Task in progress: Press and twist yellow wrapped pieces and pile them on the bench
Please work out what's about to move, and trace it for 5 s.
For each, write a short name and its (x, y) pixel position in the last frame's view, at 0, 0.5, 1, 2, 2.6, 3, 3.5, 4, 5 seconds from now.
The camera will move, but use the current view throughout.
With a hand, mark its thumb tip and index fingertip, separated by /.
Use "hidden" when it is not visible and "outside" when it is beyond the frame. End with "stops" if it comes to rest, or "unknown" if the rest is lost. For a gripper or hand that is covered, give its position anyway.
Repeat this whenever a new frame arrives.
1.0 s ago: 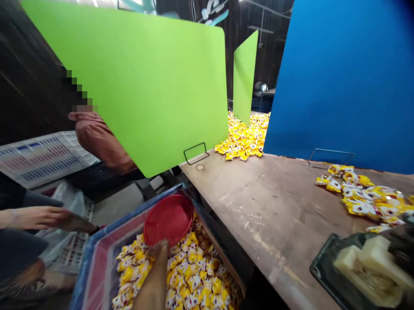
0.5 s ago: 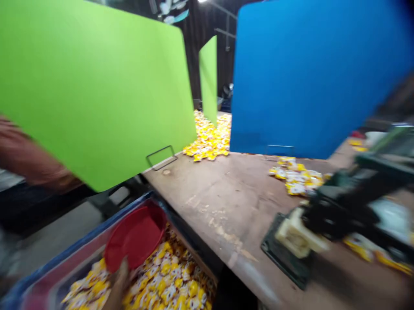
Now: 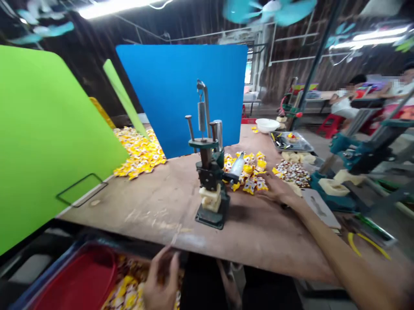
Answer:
yellow and white piece: hidden (249, 230) (205, 209) (208, 210) (221, 235) (248, 231) (253, 232) (251, 234) (254, 233)
left hand: (177, 256)/(170, 248) (247, 257)/(232, 230) (211, 210)/(203, 206) (210, 208)/(203, 204) (228, 244)/(221, 232) (245, 221)/(249, 223) (248, 224)/(246, 222) (247, 226)/(245, 226) (249, 222)/(247, 222)
right hand: (260, 188)/(258, 176) (249, 220)/(248, 221) (238, 207)/(236, 209) (245, 144)/(243, 155) (223, 236)/(223, 220) (251, 230)/(249, 218) (256, 231)/(253, 221) (257, 236)/(250, 220) (258, 236)/(256, 221)

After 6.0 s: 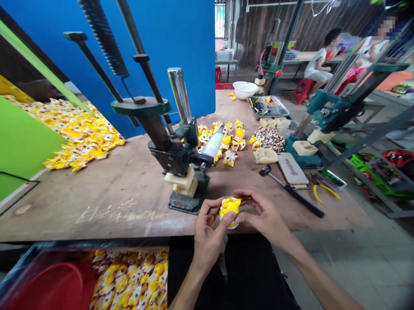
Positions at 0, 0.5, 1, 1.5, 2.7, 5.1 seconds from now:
yellow and white piece: (230, 209) (229, 211) (226, 210) (213, 213) (158, 230) (127, 199)
left hand: (234, 213)/(226, 203) (229, 218)/(226, 203) (228, 217)/(224, 204) (220, 218)/(214, 201) (177, 221)/(166, 216) (132, 194)/(133, 197)
right hand: (235, 218)/(235, 195) (233, 217)/(230, 201) (230, 218)/(227, 201) (223, 211)/(222, 203) (215, 210)/(214, 212) (226, 165)/(228, 156)

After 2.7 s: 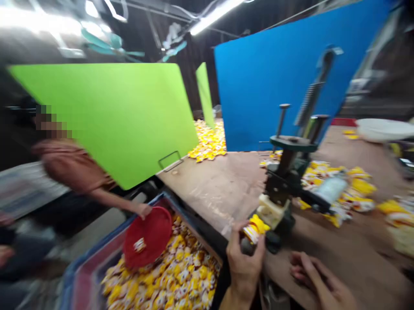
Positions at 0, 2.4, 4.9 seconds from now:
yellow and white piece: (255, 229) (234, 190) (234, 175)
left hand: (261, 234)/(253, 222) (234, 188)/(229, 190) (278, 251)/(270, 234)
right hand: (306, 256)/(295, 258) (332, 212)/(340, 203) (309, 264)/(293, 240)

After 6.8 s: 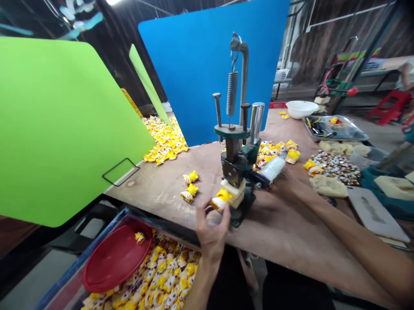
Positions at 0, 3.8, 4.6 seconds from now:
yellow and white piece: hidden (223, 197) (193, 198)
left hand: (222, 208)/(209, 200) (234, 199)/(224, 193) (257, 243)/(238, 217)
right hand: (266, 184)/(268, 181) (295, 120)/(282, 142) (277, 203)/(274, 203)

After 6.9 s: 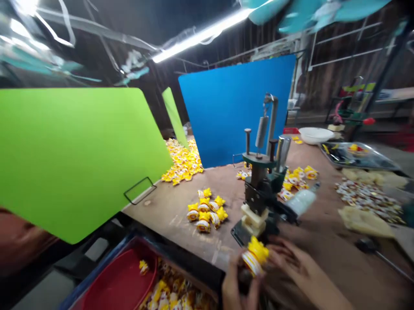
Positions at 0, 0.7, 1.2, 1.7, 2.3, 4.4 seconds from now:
press lever with white wrapped handle: (300, 202) (273, 168) (299, 200) stops
yellow and white piece: (255, 256) (245, 229) (245, 223) (222, 217) (223, 218) hidden
yellow and white piece: hidden hidden hidden hidden (247, 234) (221, 221)
left hand: (259, 273)/(247, 251) (252, 232)/(236, 219) (254, 226)/(241, 218) (228, 229)/(212, 217) (249, 244)/(232, 232) (248, 255)/(233, 228)
right hand: (274, 253)/(268, 242) (321, 150)/(299, 161) (331, 174)/(307, 185) unknown

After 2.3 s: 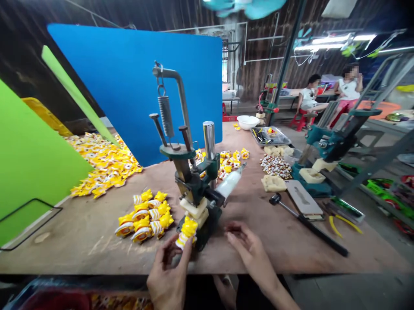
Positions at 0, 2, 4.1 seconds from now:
yellow and white piece: (187, 232) (157, 231) hidden
yellow and white piece: hidden (238, 233) (144, 219)
left hand: (190, 241)/(175, 235) (191, 252)/(169, 233) (160, 217)/(145, 215)
right hand: (230, 234)/(225, 227) (234, 217)/(236, 219) unknown

